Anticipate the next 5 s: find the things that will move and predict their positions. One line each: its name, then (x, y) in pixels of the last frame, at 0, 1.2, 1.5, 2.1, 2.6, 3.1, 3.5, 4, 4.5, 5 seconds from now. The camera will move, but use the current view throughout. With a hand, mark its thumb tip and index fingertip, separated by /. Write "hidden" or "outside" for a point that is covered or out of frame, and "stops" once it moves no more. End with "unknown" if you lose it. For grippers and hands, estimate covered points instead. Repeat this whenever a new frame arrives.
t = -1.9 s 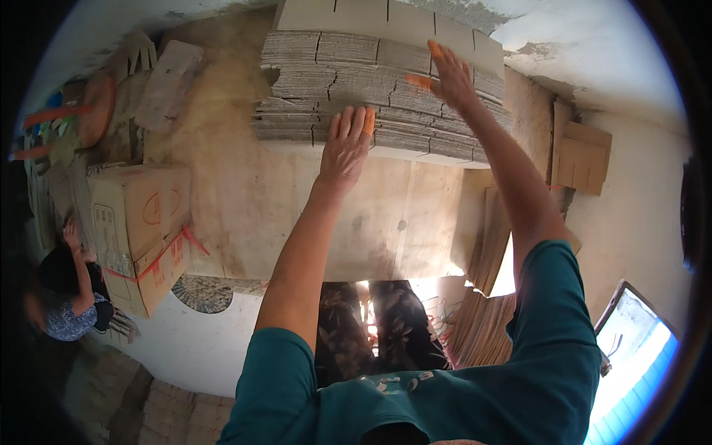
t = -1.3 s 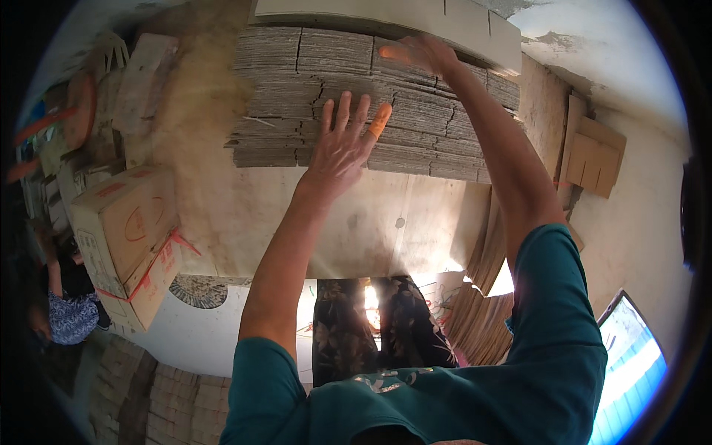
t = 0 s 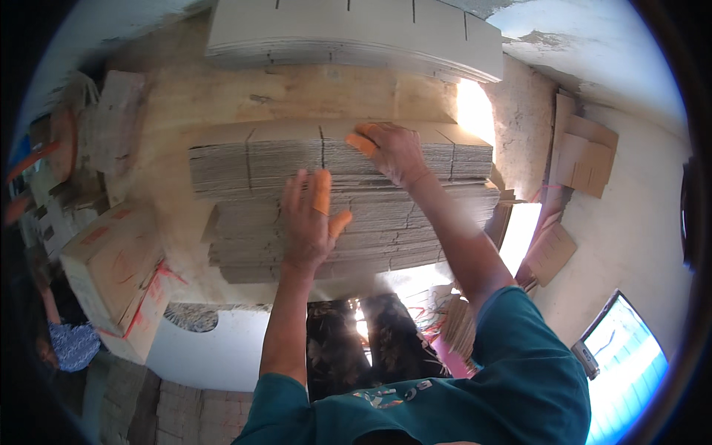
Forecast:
large stack of long slotted cardboard strips: (343, 202) (343, 190) (342, 191) (337, 194) (325, 187) (320, 187) (307, 183) (318, 193) (332, 193) (333, 189)
thick bundle of long slotted cardboard strips: (356, 31) (360, 52) (364, 62) (360, 63) (352, 63) (332, 73) (286, 103) (276, 97) (306, 102) (312, 108)
left hand: (349, 215)/(329, 175) (341, 141)/(322, 128) (346, 141)/(320, 132) (343, 144)/(321, 131) (349, 144)/(322, 132) (350, 145)/(325, 130) (346, 155)/(314, 129) (345, 137)/(315, 119) (342, 134)/(306, 102) (340, 139)/(304, 107)
right hand: (350, 140)/(361, 133) (509, 61)/(485, 64) (506, 75)/(484, 75) (506, 35)/(494, 43) (437, 23)/(430, 28) (419, 41)/(421, 45) (408, 58)/(425, 49) (356, 39)/(357, 18) (401, 14)/(402, 21) (453, 36)/(454, 41)

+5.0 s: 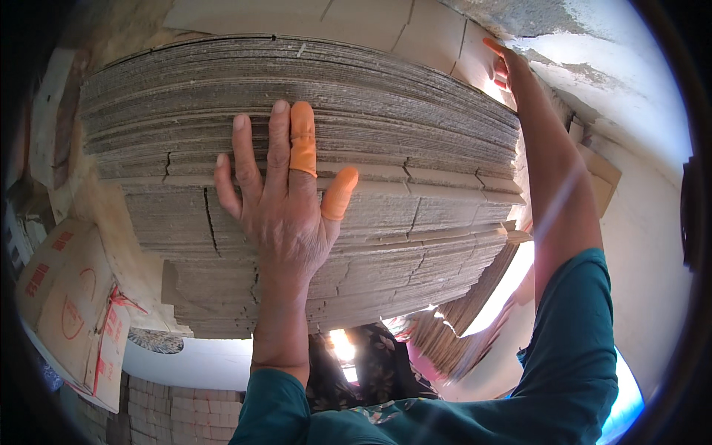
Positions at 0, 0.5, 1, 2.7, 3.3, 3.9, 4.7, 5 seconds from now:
large stack of long slotted cardboard strips: (339, 247) (337, 249) (326, 243) (334, 236) (341, 244) (316, 250) stops
thick bundle of long slotted cardboard strips: (311, 111) (310, 110) (287, 108) (288, 115) (286, 121) (272, 144) (265, 133) (273, 127)
small bundle of long slotted cardboard strips: (350, 22) (335, 24) (306, 17) (291, 40) (285, 51) (271, 71) (258, 64) (269, 60)
wrapped brick-shaped weight: (56, 117) (56, 117) (56, 117) (56, 117) (56, 117) (56, 117) (72, 100) (72, 89)
left hand: (356, 171)/(304, 112) (356, 173)/(308, 114) (363, 176)/(313, 118) (354, 172)/(307, 122) (372, 186)/(329, 128) (280, 214)/(233, 173) (64, 141)/(41, 121) (65, 132)/(38, 129)
right hand: (484, 41)/(481, 47) (468, 21)/(478, 21) (356, 1)/outside outside (358, 42)/(359, 37) (341, 57)/(363, 78) (344, 56)/(362, 68) (342, 57)/(366, 74)

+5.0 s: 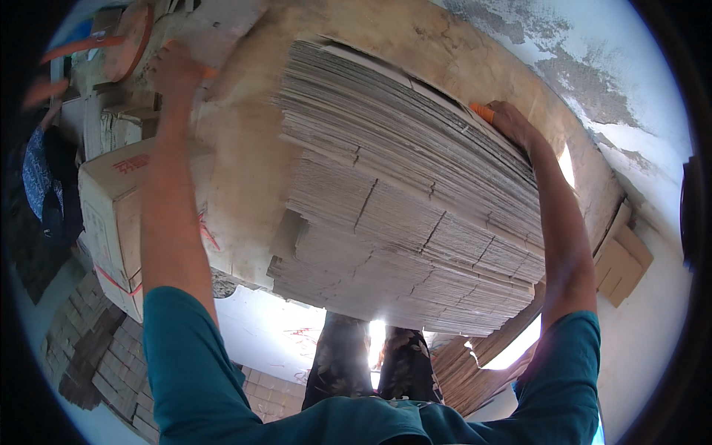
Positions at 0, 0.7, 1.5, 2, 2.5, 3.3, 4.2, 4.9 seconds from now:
large stack of long slotted cardboard strips: (400, 243) (400, 243) (400, 243) (400, 243) (400, 243) (418, 240) (437, 227) (437, 227)
thick bundle of long slotted cardboard strips: (412, 139) (415, 145) (459, 185) (459, 185) (459, 185) (448, 139) hidden hidden
small bundle of long slotted cardboard strips: (423, 89) (430, 91) (454, 116) (498, 155) (498, 155) (479, 113) hidden hidden
wrapped brick-shaped weight: (217, 31) (239, 29) (461, 62) (472, 87) hidden hidden hidden hidden
thin bundle of long slotted cardboard strips: hidden hidden hidden hidden hidden (451, 332) (451, 332) (430, 308)
left hand: (199, 64)/(170, 47) (221, 68)/(199, 37) (417, 52)/(447, 14) (439, 65)/(465, 30) unknown
right hand: (471, 105)/(480, 122) (466, 104)/(478, 119) (470, 101)/(473, 102) (517, 185)/(526, 165) (539, 300)/(562, 290) (498, 314)/(484, 298) (452, 313)/(475, 311) (460, 308)/(474, 308)

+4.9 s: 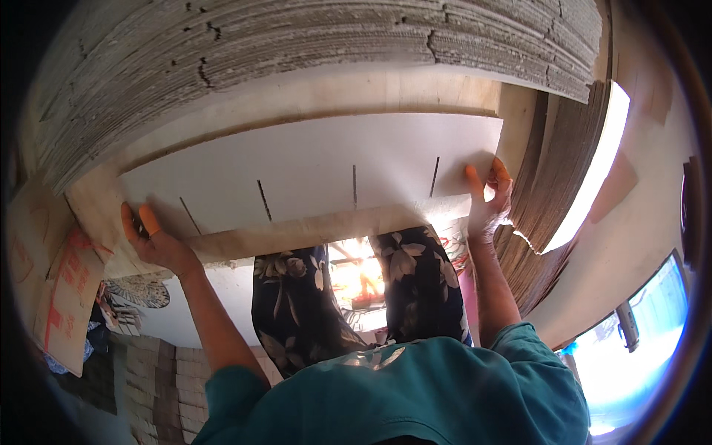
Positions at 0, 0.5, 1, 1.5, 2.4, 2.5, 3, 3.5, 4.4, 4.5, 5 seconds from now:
thin bundle of long slotted cardboard strips: (317, 169) (352, 201) (419, 230) hidden outside outside (426, 333) stops
short slotted cardboard divider: hidden hidden hidden hidden hidden hidden hidden (578, 161) (608, 268) (602, 248) (592, 205)
long slotted cardboard strip: hidden hidden hidden hidden hidden hidden hidden hidden outside outside (273, 64)
left hand: (145, 208)/(126, 206) (144, 201)/(124, 198) (137, 173)/(113, 177) (143, 183)/(119, 183) (140, 182)/(118, 185) (139, 184)/(117, 187) (137, 182)/(116, 182) (163, 172)/(143, 152) (412, 5)/outside outside (438, 62)/(506, 58)
right hand: (468, 170)/(490, 162) (471, 174)/(481, 164) (592, 193)/(614, 175) (634, 34)/(621, 17) outside/(556, 8) outside/(551, 1) (558, 180)/(582, 180) (541, 183)/(539, 180) (556, 277)/(567, 255) (555, 260)/(557, 241) (544, 214)/(540, 196)

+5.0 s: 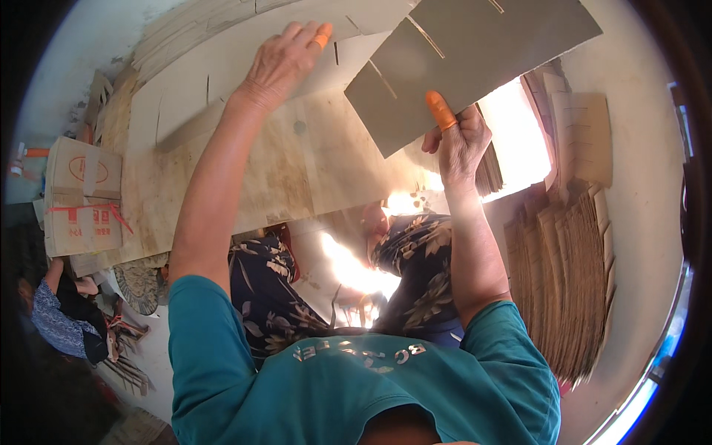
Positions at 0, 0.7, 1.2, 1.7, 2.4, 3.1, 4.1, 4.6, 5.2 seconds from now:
short slotted cardboard divider: (467, 58) (448, 58) (419, 51) (408, 51) (410, 52) (405, 53) (418, 44) (392, 38) (321, 88)
long slotted cardboard strip: (239, 69) (288, 151) (317, 184) stops
long slotted cardboard strip: hidden (254, 44) (244, 52) (236, 50) (246, 68) (263, 109) (296, 144) stops
long slotted cardboard strip: hidden hidden hidden hidden hidden (227, 57) (230, 42) (208, 73) (223, 148)
left hand: (300, 53)/(321, 33) (358, 148)/(377, 125) (301, 49)/(293, 38) (301, 40)/(295, 37) (295, 55)/(317, 31) (319, 100)/(342, 71) (288, 24)/(292, 14) (282, 48)/(290, 33) (265, 105)/(263, 100)
right hand: (435, 97)/(433, 96) (423, 106)/(420, 93) (396, 101)/(397, 105) (393, 109)/(392, 109) (398, 113)/(395, 108) (394, 102)/(402, 103) (405, 104)/(417, 107) (394, 111)/(403, 101) (349, 91)/(340, 91)

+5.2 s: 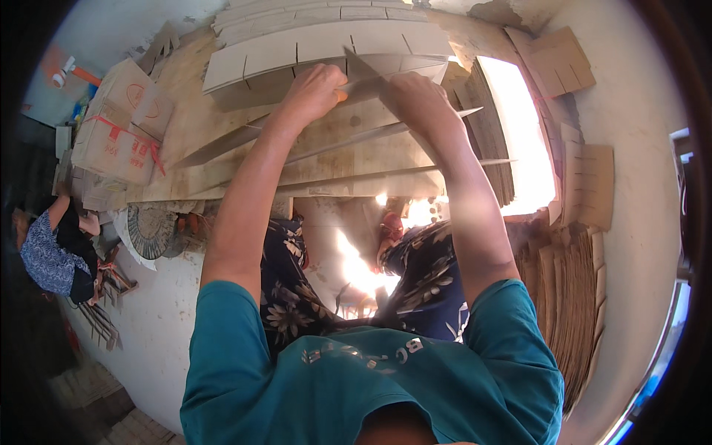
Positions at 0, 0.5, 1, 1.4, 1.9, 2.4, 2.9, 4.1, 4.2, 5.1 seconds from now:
short slotted cardboard divider: (384, 89) (406, 128) stops
long slotted cardboard strip: (345, 179) (345, 179) (345, 179) (347, 167) (349, 168) (349, 170) (343, 176) (331, 176) (330, 176) (348, 170)
long slotted cardboard strip: (295, 111) (306, 116) (316, 115) stops
short slotted cardboard divider: hidden (517, 123) (517, 122) (519, 121) (524, 104) (538, 102) (385, 124) (340, 113) (339, 112) (348, 139)
left hand: (334, 91)/(333, 87) (306, 60)/(290, 74) (317, 105)/(310, 89) (334, 170)/(329, 156) (330, 171)/(327, 159) (332, 170)/(329, 154) (337, 176)/(340, 164) (344, 171)/(348, 160) (344, 170)/(348, 160) (321, 172)/(316, 148)
right hand: (405, 97)/(397, 96) (455, 102)/(463, 86) (506, 156)/(518, 165) (500, 156)/(514, 162) (531, 152)/(537, 151) (554, 121)/(554, 108) (438, 141)/(434, 119) (398, 146)/(379, 115) (395, 146)/(376, 116) (498, 168)/(515, 152)

